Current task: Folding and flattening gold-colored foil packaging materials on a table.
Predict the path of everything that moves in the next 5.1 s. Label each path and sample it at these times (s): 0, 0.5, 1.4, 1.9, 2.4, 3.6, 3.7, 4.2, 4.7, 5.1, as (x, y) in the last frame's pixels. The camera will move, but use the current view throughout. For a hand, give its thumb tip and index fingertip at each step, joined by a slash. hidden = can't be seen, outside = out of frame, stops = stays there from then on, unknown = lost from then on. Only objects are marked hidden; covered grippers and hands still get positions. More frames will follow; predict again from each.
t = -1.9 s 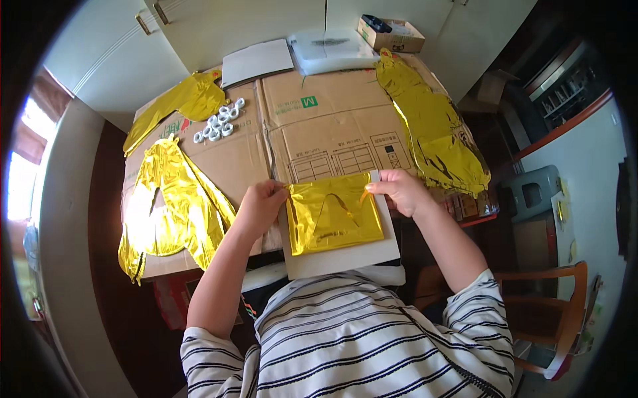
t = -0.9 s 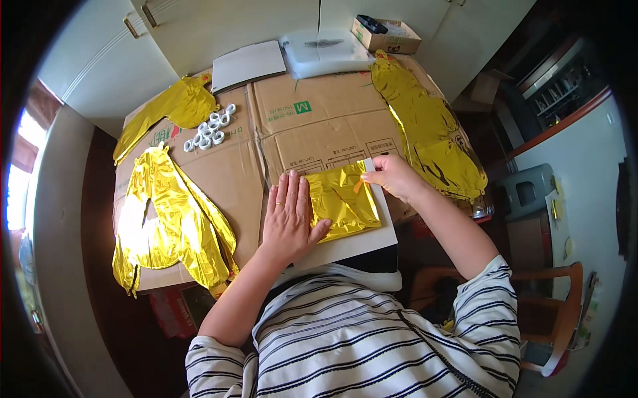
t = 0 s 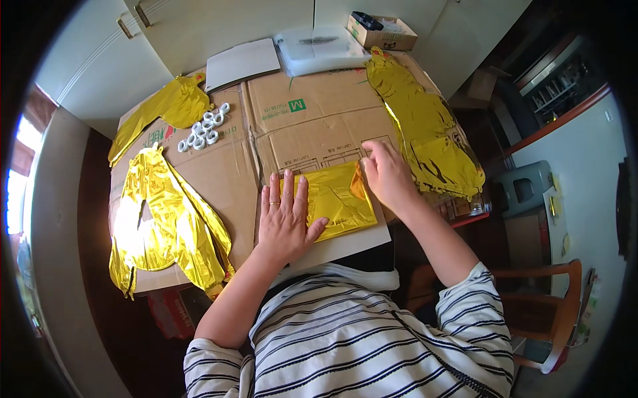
right hand: (362, 163)/(365, 148) (347, 212)/(346, 169) (363, 224)/(353, 174) (353, 245)/(353, 200) (321, 212)/(328, 167) (325, 220)/(332, 170) unknown

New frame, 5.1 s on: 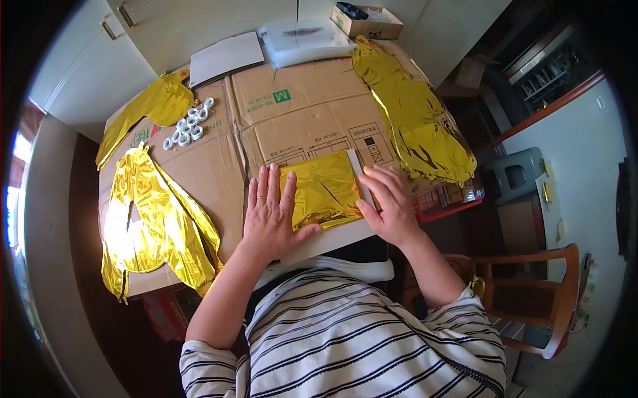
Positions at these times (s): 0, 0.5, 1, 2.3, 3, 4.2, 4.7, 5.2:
folded gold foil balloon: (315, 193) (316, 193) (318, 193) hidden hidden (332, 192) stops
white backing card: (318, 207) (318, 207) (318, 207) (413, 162) (326, 189) (331, 195) stops
right hand: (360, 203)/(363, 176) (378, 223)/(387, 226) (403, 224)/(394, 230) (465, 173)/(461, 181) (380, 209)/(378, 220) (382, 216)/(379, 230) (395, 205)/(395, 213) (367, 154)/(360, 147)

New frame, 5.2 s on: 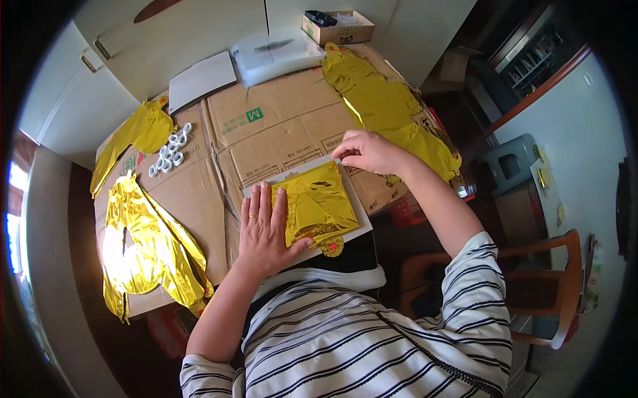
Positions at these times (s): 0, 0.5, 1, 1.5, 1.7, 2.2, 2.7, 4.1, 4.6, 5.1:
right hand: (343, 163)/(336, 157) (336, 166)/(334, 164) (336, 168)/(334, 164) (335, 168)/(333, 167) (333, 170)/(333, 168) (329, 166)/(332, 163) (332, 165)/(336, 164) (336, 178)/(344, 179) (334, 204)/(333, 186) (334, 206)/(335, 186)

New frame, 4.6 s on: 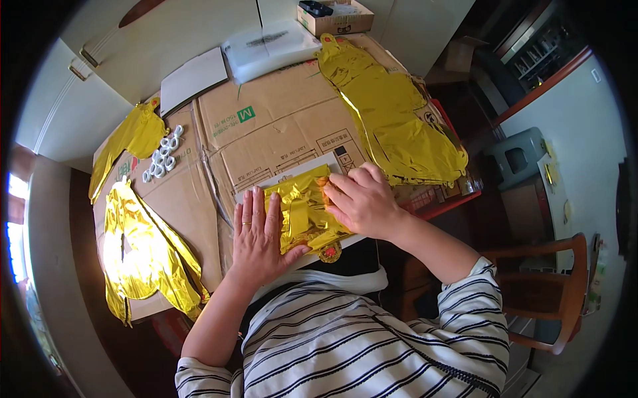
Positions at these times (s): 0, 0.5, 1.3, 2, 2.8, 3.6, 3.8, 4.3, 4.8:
left hand: (306, 247)/(271, 194) (303, 223)/(289, 179) (331, 229)/(313, 173) (334, 226)/(318, 180) (338, 226)/(320, 185) (338, 228)/(320, 188) (338, 228)/(324, 184) (339, 228)/(337, 189) (338, 228)/(323, 176)
right hand: (331, 207)/(329, 189) (331, 209)/(331, 188) (330, 171)/(329, 162) (332, 183)/(339, 187) (334, 168)/(332, 163) (332, 168)/(329, 163) (331, 169)/(334, 166) (332, 171)/(326, 165) (343, 165)/(338, 159)

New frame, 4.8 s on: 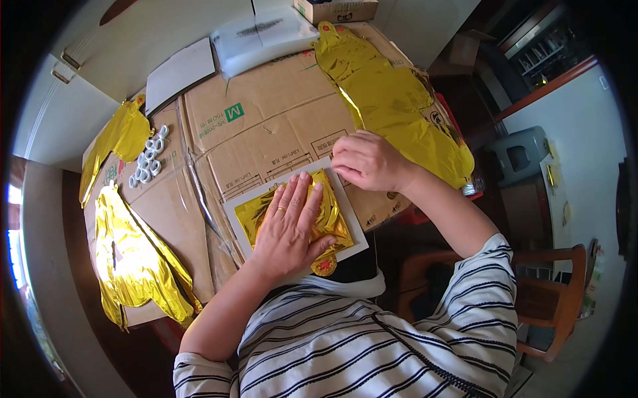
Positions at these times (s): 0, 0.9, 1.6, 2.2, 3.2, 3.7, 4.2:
right hand: (341, 169)/(335, 163) (346, 206)/(330, 190) (349, 171)/(337, 166) (327, 176)/(320, 169) (324, 176)/(327, 163) (334, 202)/(330, 192) (332, 204)/(326, 188)

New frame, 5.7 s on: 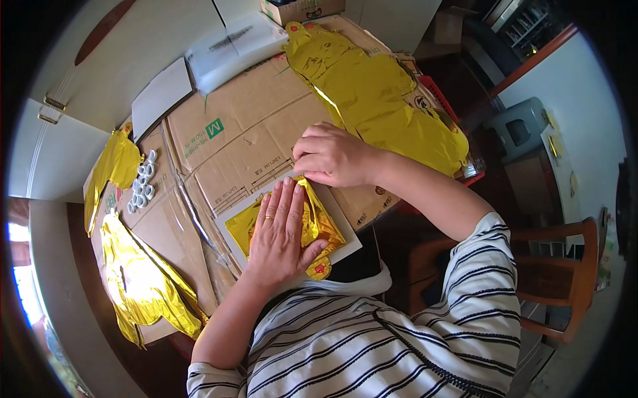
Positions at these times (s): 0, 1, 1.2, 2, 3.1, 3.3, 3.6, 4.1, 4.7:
left hand: (327, 241)/(297, 186) (329, 241)/(304, 188) (329, 239)/(305, 188) (330, 238)/(318, 194) (331, 238)/(321, 192) (332, 239)/(321, 192) (333, 239)/(311, 187) (328, 235)/(301, 185) (326, 232)/(298, 184)
right hand: (307, 175)/(301, 171) (317, 182)/(316, 175) (323, 182)/(310, 167) (323, 204)/(308, 171) (329, 210)/(308, 171) (330, 210)/(309, 170) (331, 214)/(314, 170) (338, 243)/(323, 203) (310, 229)/(301, 176)

